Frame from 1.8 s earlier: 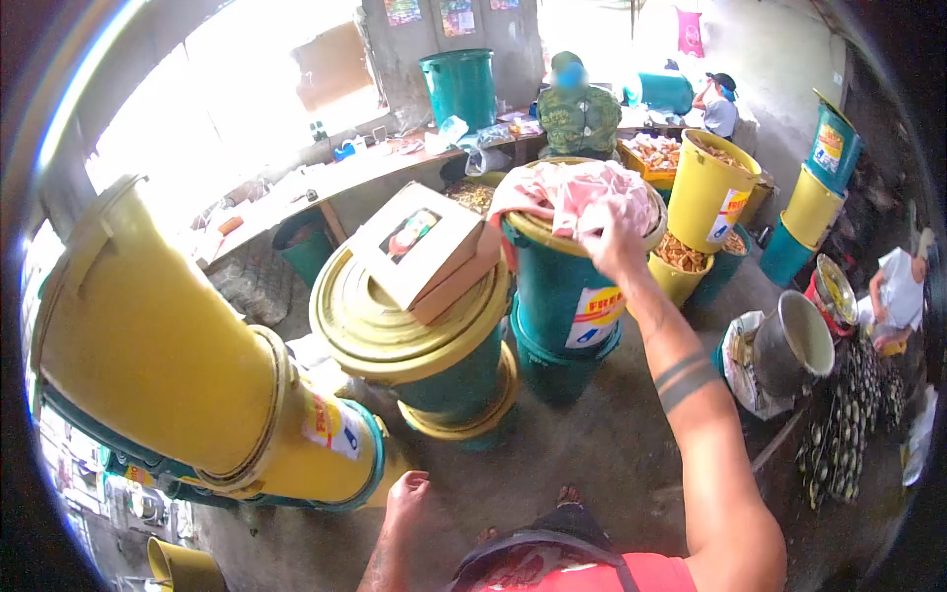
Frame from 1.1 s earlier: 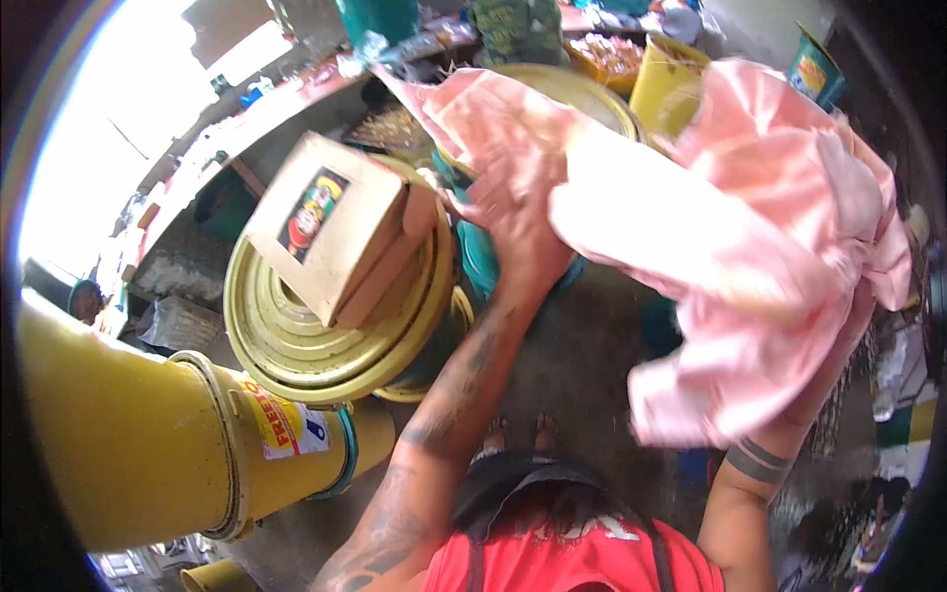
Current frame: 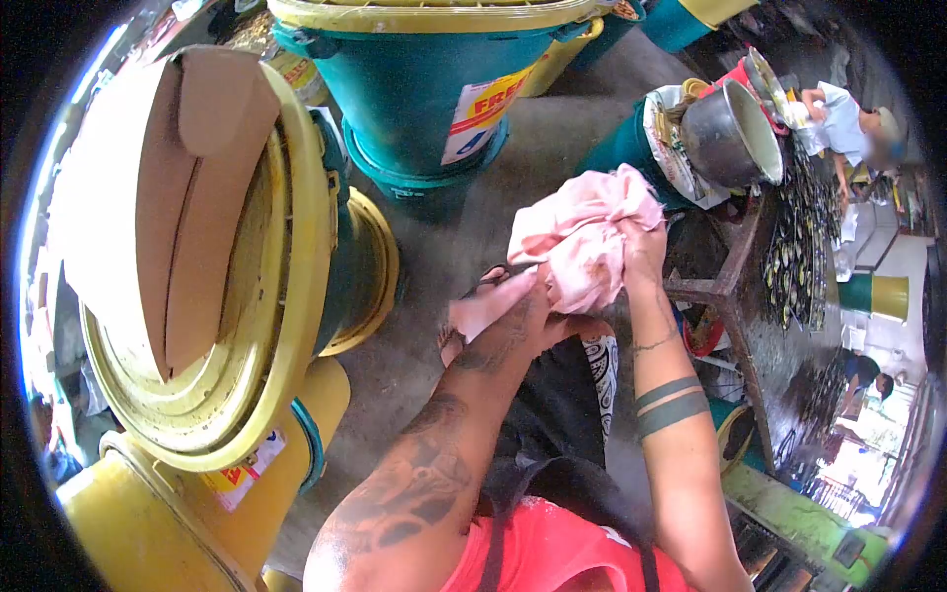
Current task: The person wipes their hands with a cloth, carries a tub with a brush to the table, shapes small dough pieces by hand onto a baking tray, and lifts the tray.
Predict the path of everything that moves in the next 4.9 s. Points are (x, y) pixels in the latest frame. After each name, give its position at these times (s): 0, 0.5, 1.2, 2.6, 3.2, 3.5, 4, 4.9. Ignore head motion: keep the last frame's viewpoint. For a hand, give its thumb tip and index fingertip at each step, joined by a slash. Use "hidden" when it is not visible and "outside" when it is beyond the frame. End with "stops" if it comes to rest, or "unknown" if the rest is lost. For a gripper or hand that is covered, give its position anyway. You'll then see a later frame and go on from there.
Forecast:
pink cloth: (580, 241) (544, 250) outside hidden hidden hidden hidden hidden
tub of yellow grease with brush: hidden hidden (498, 569) (498, 569) (498, 573) (501, 568) (563, 555) (612, 474)
left hand: (586, 311)/(580, 282) (472, 263)/(465, 261) (485, 487)/(459, 477) (570, 534)/(570, 530) (519, 566)/(516, 560) (523, 555)/(519, 550) (582, 539)/(583, 538) (608, 460)/(609, 458)
right hand: (617, 218)/(627, 199) (573, 233)/(581, 202) outside outside outside outside outside outside

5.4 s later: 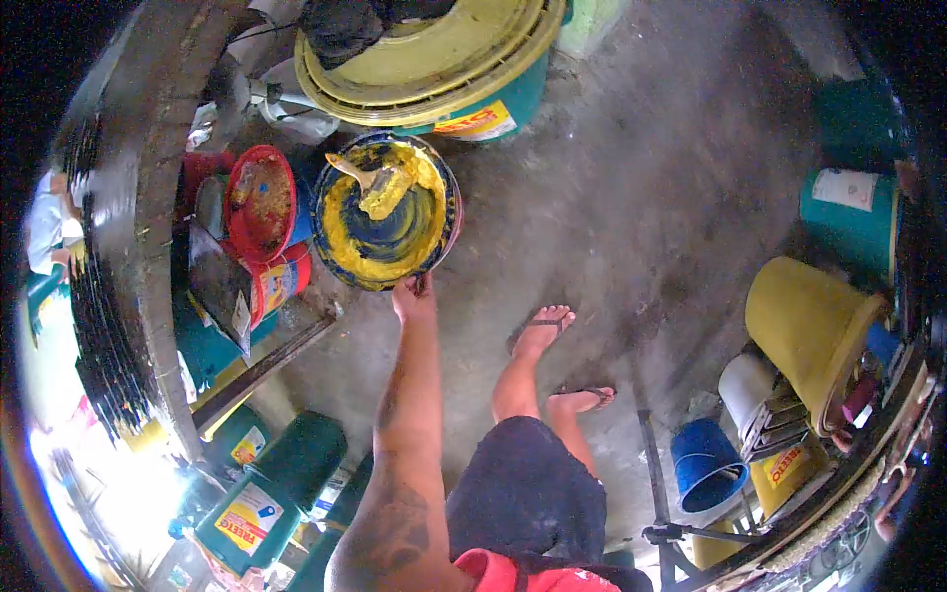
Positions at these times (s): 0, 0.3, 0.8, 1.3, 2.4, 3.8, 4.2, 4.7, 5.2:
tub of yellow grease with brush: (385, 212) (393, 226) (636, 253) (822, 126) (853, 136) stops
left hand: (406, 274)/(407, 273) (419, 294)/(417, 293) (555, 320)/(555, 312) (737, 152)/(734, 145) (795, 162)/(790, 165) (828, 579)/(823, 575) outside (797, 563)/(797, 561) (859, 495)/(861, 491)
right hand: (679, 585)/(684, 566) (688, 579)/(693, 560) (704, 557)/(708, 539) (763, 499)/(760, 485) (679, 542)/(655, 529) outside outside outside outside

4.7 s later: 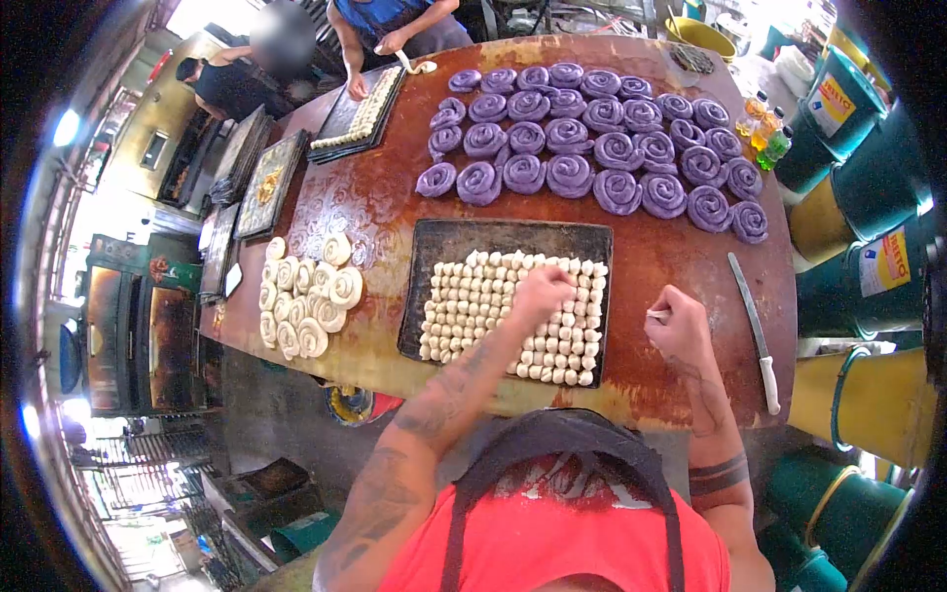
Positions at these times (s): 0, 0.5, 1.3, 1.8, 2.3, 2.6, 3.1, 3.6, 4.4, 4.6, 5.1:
short white dough strip: (658, 314) (675, 337) (603, 317) (647, 324) (613, 309) (594, 302) (654, 321) (621, 321) (682, 335) (664, 323) (644, 323)
left hand: (565, 293)/(566, 287) (461, 260)/(457, 254) (596, 315)/(596, 312) (455, 256)/(453, 252) (614, 314)/(619, 297) (593, 304)/(592, 298) (438, 256)/(435, 249) (622, 330)/(629, 315) (599, 257)/(596, 243) (655, 306)/(657, 290) (630, 321)/(630, 316)
right hand: (650, 320)/(653, 309) (692, 297)/(685, 299) (590, 327)/(600, 321) (645, 320)/(647, 317) (602, 308)/(603, 308) (587, 315)/(600, 305) (660, 310)/(660, 316) (607, 324)/(609, 317) (669, 329)/(672, 337) (652, 324)/(654, 329) (639, 325)/(643, 321)

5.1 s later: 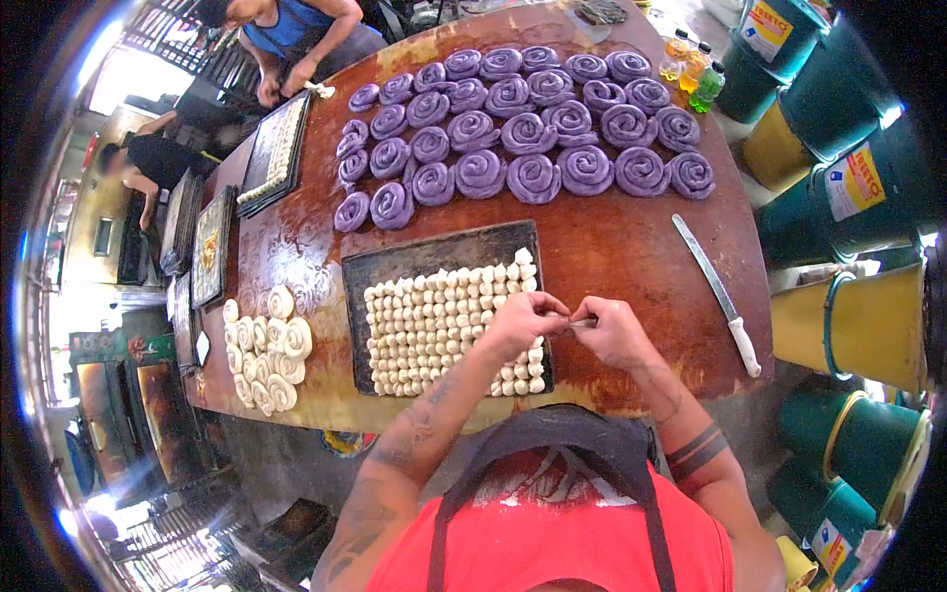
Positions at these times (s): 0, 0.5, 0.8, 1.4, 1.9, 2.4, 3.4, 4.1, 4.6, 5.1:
short white dough strip: (582, 321) (605, 316) (509, 252) hidden hidden hidden hidden hidden hidden hidden
white dough coil, unrolling into a rope: (296, 339) (296, 339) (296, 339) (296, 339) (296, 339) (299, 345) (621, 314) (738, 354) (678, 346) (664, 350)
left hand: (565, 323)/(565, 316) (505, 263)/(494, 246) (457, 335)/(453, 321) (310, 368)/(304, 363) (281, 304)/(278, 303) (298, 350)/(302, 340) (604, 361)/(614, 319) (552, 324)/(559, 323) (486, 352)/(484, 347) (485, 346)/(485, 340)
right hand: (576, 325)/(581, 318) (597, 304)/(599, 319) (508, 252)/(505, 240) (512, 271)/(512, 250) (599, 372)/(600, 365) (546, 355)/(550, 345) (622, 318)/(614, 300) (755, 330)/(739, 297) (581, 357)/(592, 349) (704, 332)/(692, 330)

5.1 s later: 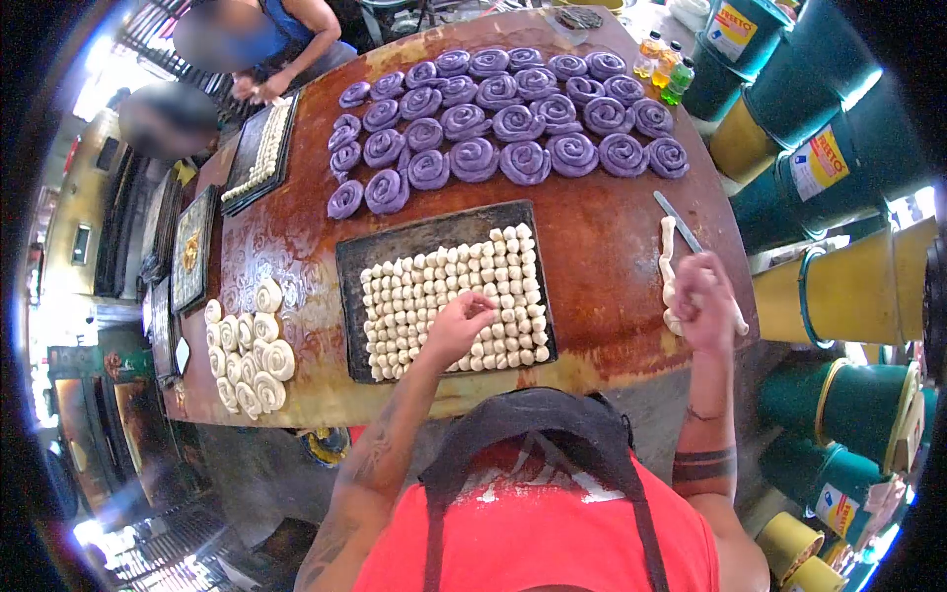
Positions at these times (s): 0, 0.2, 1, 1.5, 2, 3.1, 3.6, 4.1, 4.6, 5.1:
left hand: (491, 314)/(490, 309) (557, 298)/(557, 293) (466, 243)/(466, 231) (576, 266)/(574, 249) (557, 299)/(555, 296) (570, 288)/(566, 283) (460, 238)/(456, 235) (591, 289)/(590, 275) (477, 261)/(475, 252) (518, 252)/(516, 237)
right hand: (703, 269)/(691, 270) (598, 294)/(604, 295) (571, 297)/(572, 284) (587, 287)/(592, 294) (564, 308)/(566, 302) (569, 293)/(573, 285) (594, 300)/(593, 293) (580, 295)/(580, 289) (580, 311)/(582, 298) (599, 287)/(604, 297)

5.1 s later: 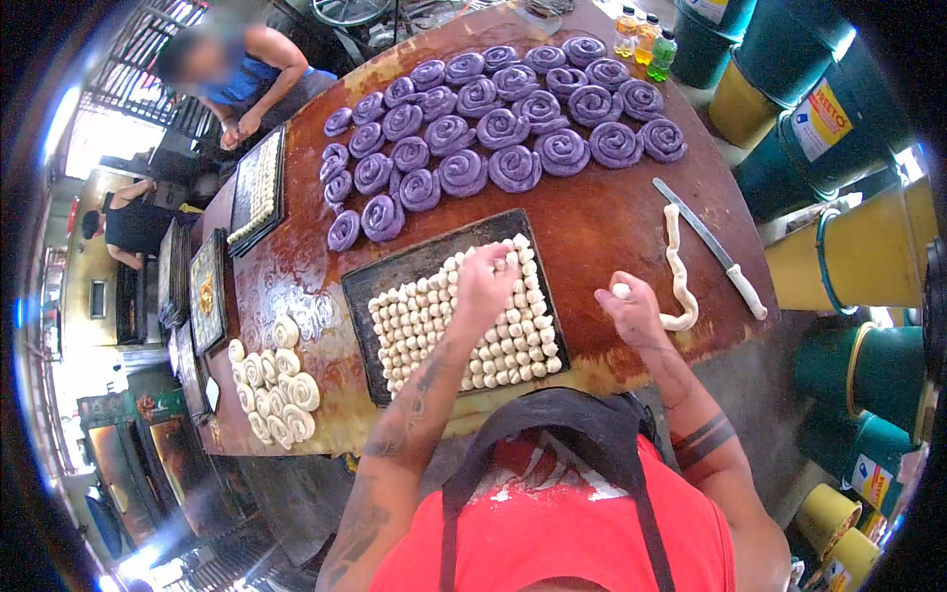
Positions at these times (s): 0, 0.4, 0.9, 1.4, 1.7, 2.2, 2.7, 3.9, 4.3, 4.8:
white dough coil, unrolling into a rope: (682, 289) (681, 291) (680, 288) (678, 276) (678, 274) (676, 273) (676, 267) (669, 262) stops
left hand: (514, 267)/(511, 252) (578, 296)/(575, 288) (434, 264)/(429, 256) (593, 303)/(595, 284) (574, 298)/(569, 291) (418, 264)/(414, 256) (560, 284)/(559, 272) (442, 316)/(435, 301) (430, 355)/(428, 346) (451, 360)/(450, 351)
right hand: (602, 292)/(609, 302) (582, 304)/(584, 294) (599, 315)/(600, 305) (578, 308)/(578, 298) (578, 311)/(581, 300) (586, 316)/(583, 302) (589, 293)/(595, 296) (553, 284)/(526, 254) (560, 311)/(532, 292) (572, 349)/(549, 339)

